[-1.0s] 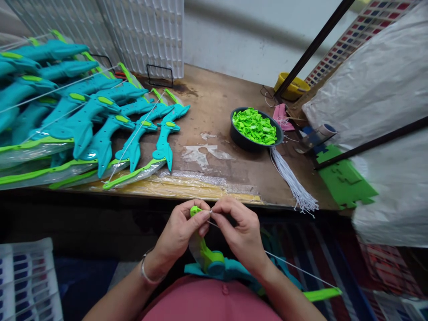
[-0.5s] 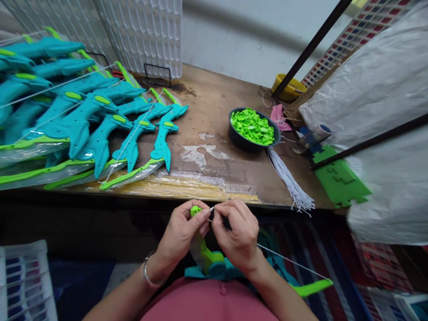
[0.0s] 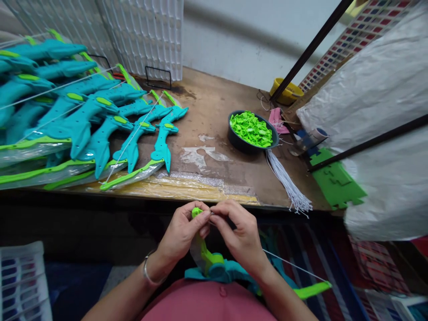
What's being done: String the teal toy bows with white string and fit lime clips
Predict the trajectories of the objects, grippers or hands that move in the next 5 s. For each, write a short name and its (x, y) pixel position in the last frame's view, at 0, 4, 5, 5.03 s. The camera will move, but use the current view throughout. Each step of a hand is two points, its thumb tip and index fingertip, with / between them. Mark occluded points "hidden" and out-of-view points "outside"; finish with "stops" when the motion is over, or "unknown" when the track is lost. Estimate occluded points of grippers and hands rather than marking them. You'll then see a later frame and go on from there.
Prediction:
teal toy bow with lime limbs: (242, 272) (142, 131) stops
teal toy bow with lime limbs: hidden hidden (172, 99) (195, 107)
white bowstring: (280, 259) (97, 136) stops
lime plastic clip: hidden (254, 134) (248, 194) (250, 196)
right hand: (214, 215)/(210, 217) (252, 127)/(253, 127) (256, 193)/(251, 191) (258, 196)/(253, 194)

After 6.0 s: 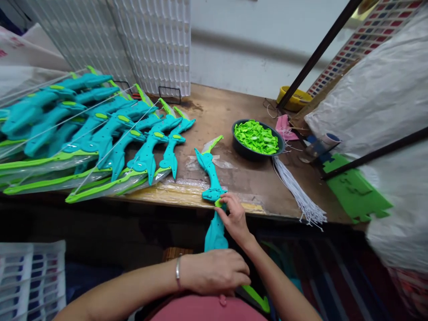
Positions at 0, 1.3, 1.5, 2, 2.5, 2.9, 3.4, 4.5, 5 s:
teal toy bow with lime limbs: (215, 193) (215, 195) (216, 190) (213, 156) (223, 202) (231, 237) (232, 241) (234, 245) (230, 236)
lime plastic clip: (219, 204) (226, 198) (228, 195) (256, 207) (235, 240) (238, 236) (236, 247) (235, 252) hidden
left hand: (241, 291)/(247, 280) (217, 202)/(212, 188) (215, 194)/(210, 181) (207, 148)/(216, 154) unknown
right hand: (217, 206)/(219, 205) (226, 203)/(229, 199) (229, 202)/(232, 197) (252, 219)/(259, 221) (235, 251)/(235, 251) (239, 247)/(236, 243) (240, 258)/(234, 247) (243, 230)/(240, 226) (258, 151)/(258, 149)

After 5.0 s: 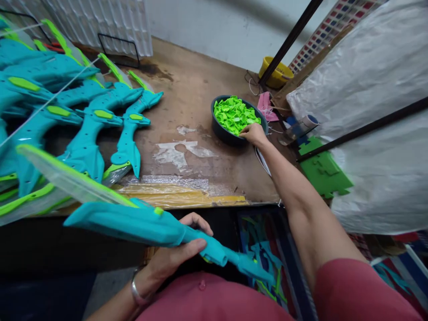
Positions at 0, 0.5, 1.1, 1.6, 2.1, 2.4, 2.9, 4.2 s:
teal toy bow with lime limbs: (213, 250) (208, 243) (208, 253) (207, 255) (209, 255) (210, 262) (213, 259) (215, 259)
lime plastic clip: (243, 132) (245, 139) (212, 262) (210, 264) (213, 263) (213, 270) (215, 264) (211, 268)
left hand: (204, 239)/(206, 232) (199, 239)/(208, 222) (205, 251)/(214, 229) (205, 257)/(212, 234) (215, 275)/(214, 237) (217, 280)/(218, 251) (220, 273)/(221, 249) (219, 278)/(219, 262)
right hand: (240, 135)/(240, 134) (247, 138)/(247, 136) (218, 255)/(218, 259) (216, 257)/(213, 258) (215, 257)/(220, 227) (211, 267)/(211, 234) (215, 265)/(212, 238) (215, 266)/(218, 267)

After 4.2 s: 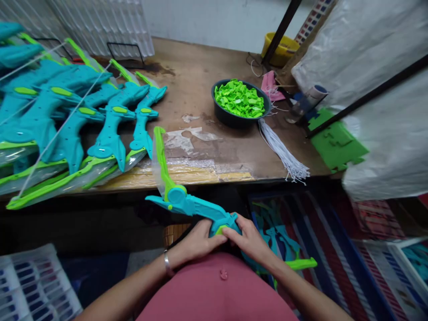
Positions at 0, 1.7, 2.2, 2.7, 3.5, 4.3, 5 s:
teal toy bow with lime limbs: (224, 223) (179, 97) (197, 200) (224, 223) (195, 227) (163, 212) (167, 215)
lime plastic clip: (221, 230) (184, 96) (193, 203) (221, 226) (192, 233) (161, 217) (165, 222)
white bowstring: hidden (281, 159) (259, 182) (242, 179) (241, 193) (267, 177) (252, 171)
left hand: (228, 236)/(228, 227) (183, 73)/(184, 76) (195, 183)/(205, 185) (223, 209)/(234, 208) (191, 214)/(203, 209) (157, 202)/(162, 192) (162, 203)/(166, 194)
right hand: (224, 228)/(228, 230) (279, 175)/(282, 176) (244, 224)/(245, 235) (235, 221)/(226, 223) (288, 164)/(291, 165) (289, 176)/(283, 177) (257, 172)/(254, 176)

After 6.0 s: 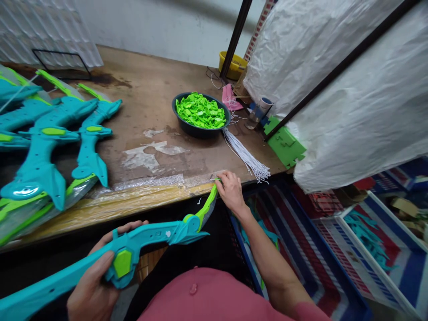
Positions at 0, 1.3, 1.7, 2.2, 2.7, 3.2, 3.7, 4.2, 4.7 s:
teal toy bow with lime limbs: (124, 254) (194, 267) (183, 305) (159, 305) (157, 304) (165, 301) (183, 286) (185, 281) (191, 279)
white bowstring: (215, 181) hidden (127, 234) (113, 247) (112, 247) (111, 250) (200, 249) (209, 254) (219, 255)
left hand: (115, 243)/(122, 227) (66, 238)/(93, 229) (82, 252)/(115, 246) (83, 260)/(122, 256) (83, 259)/(125, 254) (103, 244)/(132, 243) (131, 226)/(148, 218) (136, 226)/(138, 230) (135, 233)/(144, 233)

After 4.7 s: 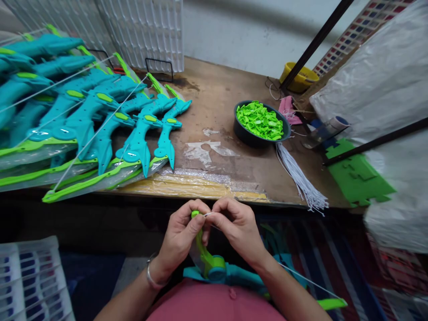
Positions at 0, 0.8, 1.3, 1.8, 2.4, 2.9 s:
teal toy bow with lime limbs: (253, 280) (251, 277) (249, 280) (248, 276) (251, 279) (263, 286)
white bowstring: (291, 271) (286, 269) (283, 266) (281, 265) (283, 266) (302, 273)
left hand: (203, 216)/(207, 218) (207, 207)/(204, 224) (210, 208)/(206, 219) stops
right hand: (207, 213)/(213, 221) (215, 216)/(209, 219) (215, 213)/(214, 219) (217, 217)/(209, 216) (213, 222)/(212, 214) (230, 221)/(226, 225)

